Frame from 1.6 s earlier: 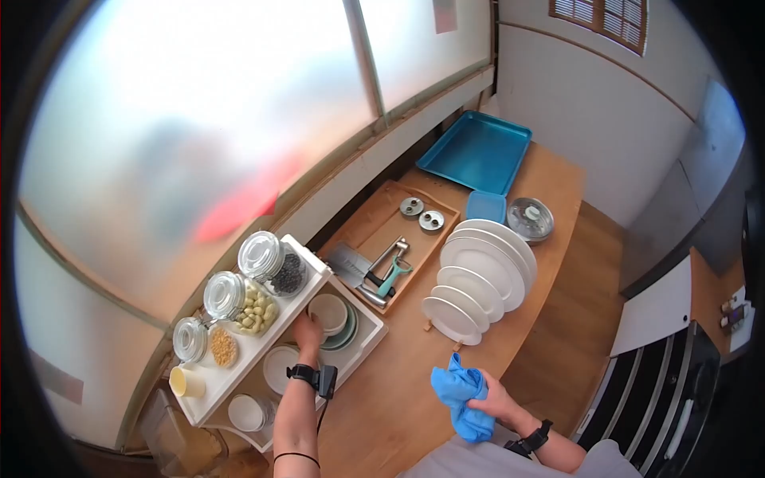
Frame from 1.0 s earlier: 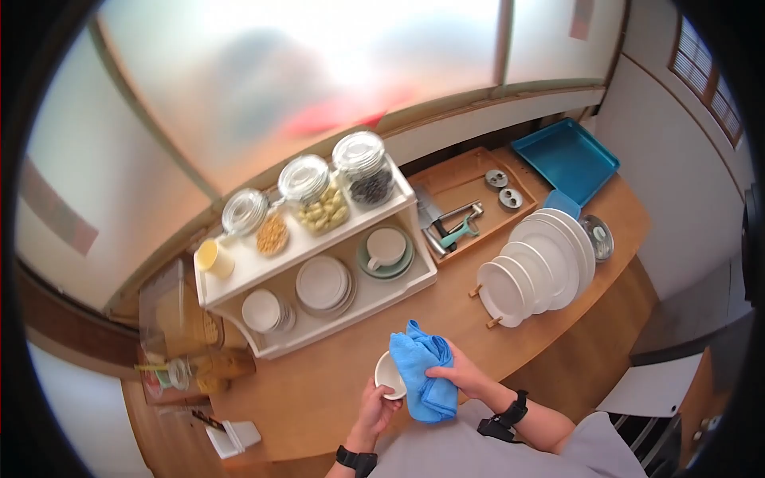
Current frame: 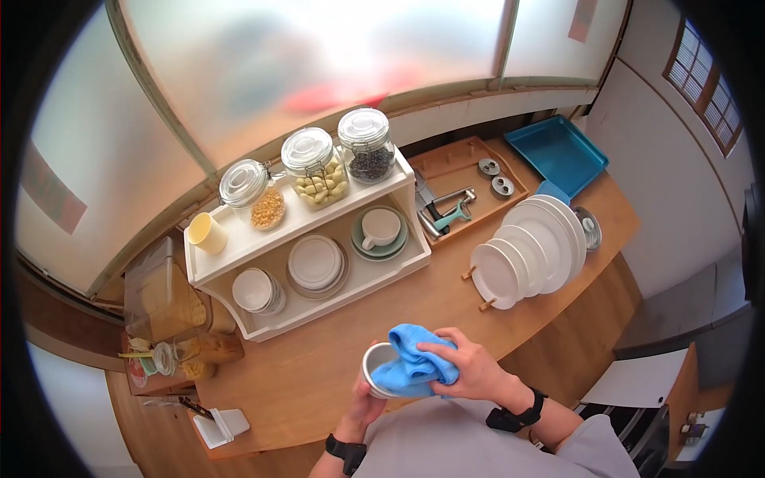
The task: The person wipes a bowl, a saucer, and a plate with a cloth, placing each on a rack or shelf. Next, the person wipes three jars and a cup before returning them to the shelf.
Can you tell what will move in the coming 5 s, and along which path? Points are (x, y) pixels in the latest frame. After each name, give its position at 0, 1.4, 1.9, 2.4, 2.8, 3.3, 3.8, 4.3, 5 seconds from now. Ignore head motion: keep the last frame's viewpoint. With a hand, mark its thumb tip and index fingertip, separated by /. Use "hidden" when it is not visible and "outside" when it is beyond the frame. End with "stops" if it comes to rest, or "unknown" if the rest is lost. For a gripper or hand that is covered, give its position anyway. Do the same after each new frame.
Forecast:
blue cloth: (415, 361) (429, 404) (456, 348) (434, 367) (423, 376) (423, 351) (427, 340) (419, 349) (417, 351)
small white bowl with striped rim: (386, 369) (391, 364) (381, 378) (390, 388) (403, 406) (394, 374) (396, 345) (395, 378) (389, 370)
left hand: (365, 380)/(382, 348) (410, 383)/(389, 344) (357, 397)/(370, 347) (370, 397)/(384, 356) (393, 390)/(398, 377) (382, 362)/(382, 347) (415, 372)/(403, 351) (395, 386)/(402, 369) (399, 376)/(405, 375)
right hand: (437, 382)/(424, 345) (413, 384)/(407, 370) (462, 347)/(449, 333) (435, 373)/(424, 353) (421, 372)/(409, 355) (440, 351)/(416, 345) (432, 335)/(413, 325) (410, 341)/(399, 327) (409, 340)/(413, 323)

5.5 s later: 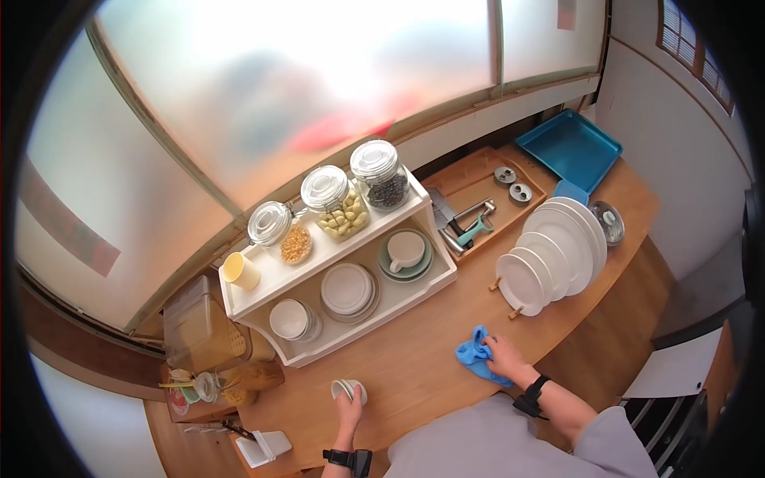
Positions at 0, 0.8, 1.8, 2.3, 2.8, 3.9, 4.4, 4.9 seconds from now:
blue cloth: (480, 357) (483, 354) (486, 346) (461, 355) (413, 379) (443, 417) (461, 383) (464, 368)
white cup with handle: (405, 249) (405, 249) (403, 250) (406, 376) (402, 376) (430, 394) (421, 409) (434, 382)
left hand: (356, 385)/(353, 388) (361, 358)/(355, 363) (392, 255)/(388, 259) (397, 385)/(398, 388) (409, 393)/(401, 403) (425, 412)/(405, 417) (400, 408)/(391, 390) (411, 388)/(408, 380)
right hand: (488, 359)/(485, 344) (484, 359)/(488, 344) (485, 354)/(491, 339) (467, 351)/(469, 332) (422, 389)/(416, 377) (446, 411)/(442, 405) (467, 383)/(453, 358) (469, 354)/(435, 362)

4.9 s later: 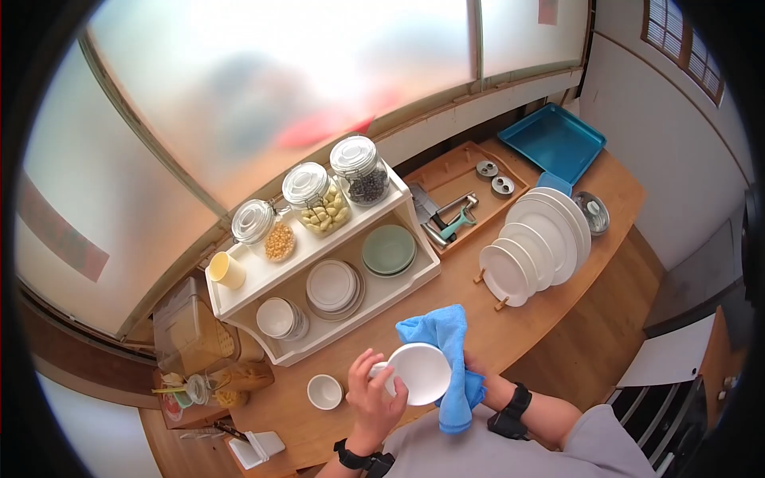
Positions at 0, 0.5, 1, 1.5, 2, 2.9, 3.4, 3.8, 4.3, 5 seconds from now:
blue cloth: (449, 358) (432, 379) (437, 372) (417, 365) (399, 386) (466, 357) (469, 360) (471, 358) (472, 355) (473, 350)
white cup with handle: (418, 373) (397, 379) (394, 372) (392, 369) (365, 366) (310, 385) (312, 388) (319, 390) (321, 388) hidden
left hand: (396, 379)/(392, 371) (422, 411)/(420, 404) (370, 384)/(386, 367) (395, 380)/(406, 371) (368, 364)/(382, 352) (306, 380)/(312, 387) (332, 393)/(324, 400) (342, 395)/(334, 401) (346, 389)/(334, 391) (381, 261)/(375, 271)
right hand: (453, 344)/(420, 353) (428, 355)/(416, 348) (418, 360)/(408, 346) (411, 357)/(414, 336) (400, 390)/(400, 366) (474, 357)/(471, 342) (476, 361)/(476, 347) stops

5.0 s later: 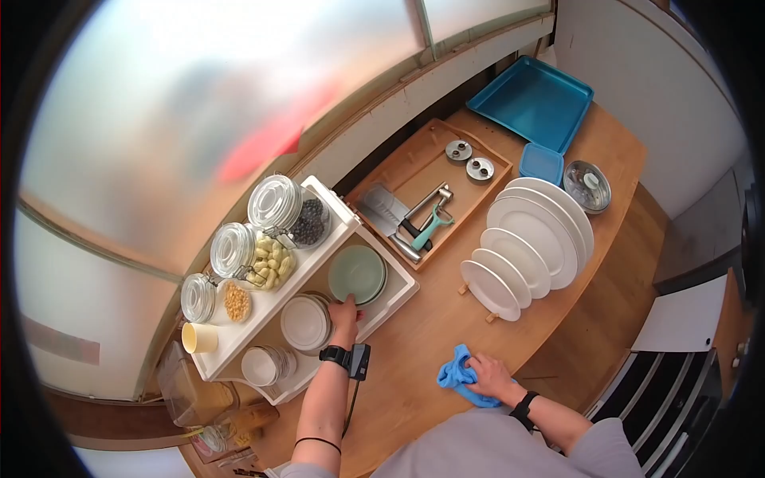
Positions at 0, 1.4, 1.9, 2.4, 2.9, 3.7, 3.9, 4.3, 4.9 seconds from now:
blue cloth: (464, 375) (430, 426) (416, 425) (386, 451) (384, 443) (434, 414) (435, 417) (437, 406) (411, 432)
pale green bowl: (356, 274) (385, 431) (376, 433) (372, 450) (382, 449) (395, 446) (390, 453) (393, 434) (342, 438)
left hand: (350, 290)/(347, 299) (387, 452)/(368, 425) (368, 450)/(378, 421) (370, 470)/(355, 417) (378, 467)/(366, 416) (371, 431)/(380, 417) (363, 443)/(354, 431) (421, 467)/(412, 455) (333, 430)/(349, 419)
right hand: (467, 384)/(470, 366) (418, 412)/(410, 393) (413, 420)/(421, 397) (394, 460)/(380, 447) (400, 452)/(384, 444) (433, 404)/(405, 413) (430, 405)/(402, 415) (433, 392)/(408, 400) (405, 427)/(407, 408)

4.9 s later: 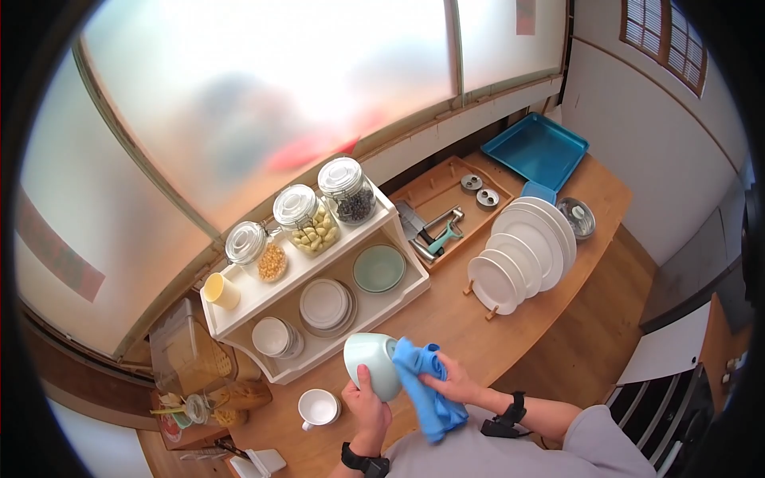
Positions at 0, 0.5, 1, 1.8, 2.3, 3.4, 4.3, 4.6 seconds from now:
blue cloth: (427, 386) (421, 358) (403, 368) (478, 355) (478, 352) (478, 347) (410, 368) (417, 381)
pale green bowl: (374, 364) (396, 379) (381, 381) (369, 363) stops
pale green bowl: (379, 269) (379, 269) (379, 269) (379, 269) (379, 269) (376, 275) (390, 397) (359, 370)
left hand: (360, 367)/(375, 360) (376, 379)/(392, 379) (364, 378)/(376, 368) (386, 366)/(380, 378) (405, 373)/(397, 369) (379, 287)/(376, 294) (367, 404)/(383, 400) (331, 382)/(348, 369)
right hand: (422, 378)/(424, 363) (416, 346)/(415, 336) (403, 368)/(403, 348) (480, 357)/(480, 341) (475, 356)/(478, 337) (474, 354)/(478, 336) (406, 361)/(403, 345) (409, 371)/(406, 355)

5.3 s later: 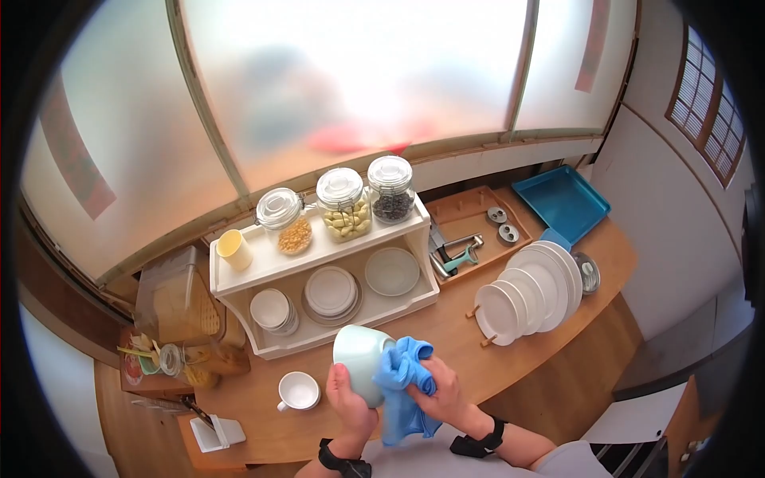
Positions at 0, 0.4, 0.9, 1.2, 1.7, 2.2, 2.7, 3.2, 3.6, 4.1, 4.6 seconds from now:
blue cloth: (406, 385) (444, 363) (456, 403) (458, 404) (429, 366) (417, 415) (423, 413) (466, 369) (473, 374) stops
pale green bowl: (363, 362) (402, 376) (412, 375) (419, 378) (389, 384) (402, 402) (395, 411) (366, 382) (368, 358) (364, 363) (362, 363)
left hand: (337, 364)/(353, 355) (362, 390)/(380, 384) (432, 418)/(426, 406) (414, 403)/(394, 371) (371, 403)/(375, 376) (385, 427)/(378, 381) (375, 439)/(376, 399) (353, 398)/(348, 371) (352, 363)/(352, 346) (344, 356)/(344, 348) (348, 354)/(343, 348)
right hand: (411, 382)/(415, 365) (440, 352)/(437, 347) (463, 365)/(439, 360) (456, 376)/(437, 365) (431, 381)/(437, 358) (408, 428)/(391, 415) (396, 427)/(379, 413) (463, 375)/(457, 361) (462, 377)/(465, 362) stops

